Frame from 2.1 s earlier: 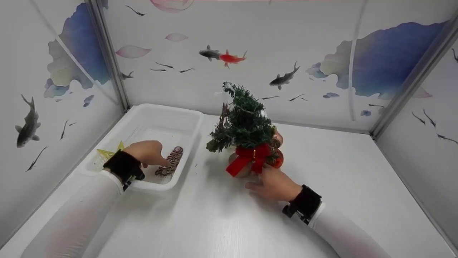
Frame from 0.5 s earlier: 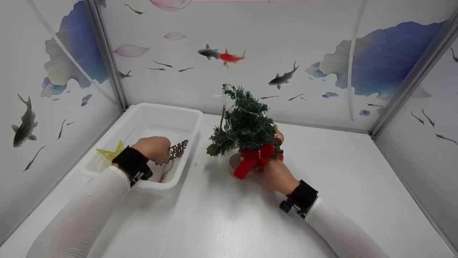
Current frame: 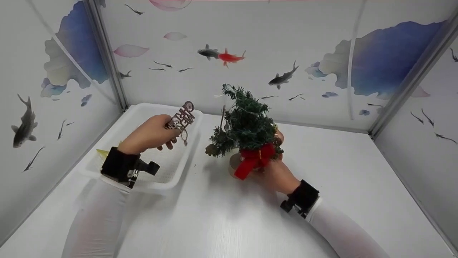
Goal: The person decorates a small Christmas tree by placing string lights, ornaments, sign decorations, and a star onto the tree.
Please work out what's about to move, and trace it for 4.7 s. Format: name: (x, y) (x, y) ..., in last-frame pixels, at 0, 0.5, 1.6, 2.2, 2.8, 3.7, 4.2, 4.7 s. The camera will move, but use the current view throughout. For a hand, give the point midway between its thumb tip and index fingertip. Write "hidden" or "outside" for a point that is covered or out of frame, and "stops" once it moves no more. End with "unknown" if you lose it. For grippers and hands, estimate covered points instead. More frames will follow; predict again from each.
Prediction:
Merry Christmas sign ornament: (180, 119) (183, 110) (233, 122) (239, 133) (237, 130) (258, 157) (254, 162) (250, 156)
left hand: (182, 133) (188, 125) (229, 138) (237, 144) (235, 143) (242, 154) (253, 152) (248, 143)
right hand: (252, 165) (257, 184) (262, 156) (246, 156) (250, 159) (264, 138) (256, 143) (261, 136)

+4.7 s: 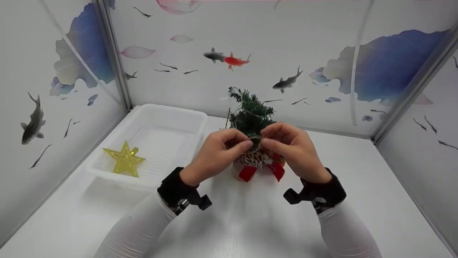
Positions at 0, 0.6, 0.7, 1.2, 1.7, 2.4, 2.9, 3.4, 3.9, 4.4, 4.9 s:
Merry Christmas sign ornament: (255, 158) (255, 133) (254, 130) (252, 122) (251, 131) (251, 140) (251, 140) (253, 140) (248, 140) (249, 139) (252, 139)
left hand: (253, 146) (253, 117) (253, 114) (251, 104) (249, 112) (246, 126) (242, 129) (243, 136) (239, 133) stops
right hand: (266, 138) (266, 115) (265, 112) (263, 103) (261, 112) (270, 127) (273, 133) (274, 134) (270, 136) (271, 135) (273, 134)

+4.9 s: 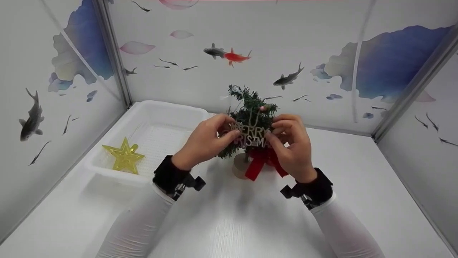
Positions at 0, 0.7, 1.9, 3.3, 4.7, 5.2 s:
gold star tree topper: (125, 156) (125, 156) (125, 156) (125, 156) (144, 149) (178, 134)
left hand: (240, 130) (237, 130) (233, 129) (198, 116) (155, 137) (184, 120)
right hand: (273, 132) (271, 134) (285, 126) (279, 139) (280, 137) (280, 135)

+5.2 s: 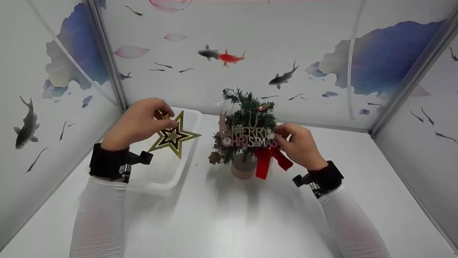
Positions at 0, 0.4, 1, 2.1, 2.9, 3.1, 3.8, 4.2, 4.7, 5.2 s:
gold star tree topper: (172, 137) (191, 139) (227, 128) (253, 139) (256, 122) (256, 122) (256, 78) (255, 65) (254, 66) (254, 70)
left hand: (179, 122) (189, 123) (215, 120) (238, 135) (236, 129) (239, 131) (243, 100) (243, 84) stops
right hand: (276, 135) (278, 132) (288, 122) (282, 134) (273, 144) (279, 138) (272, 98) (269, 83) (267, 84) (267, 88)

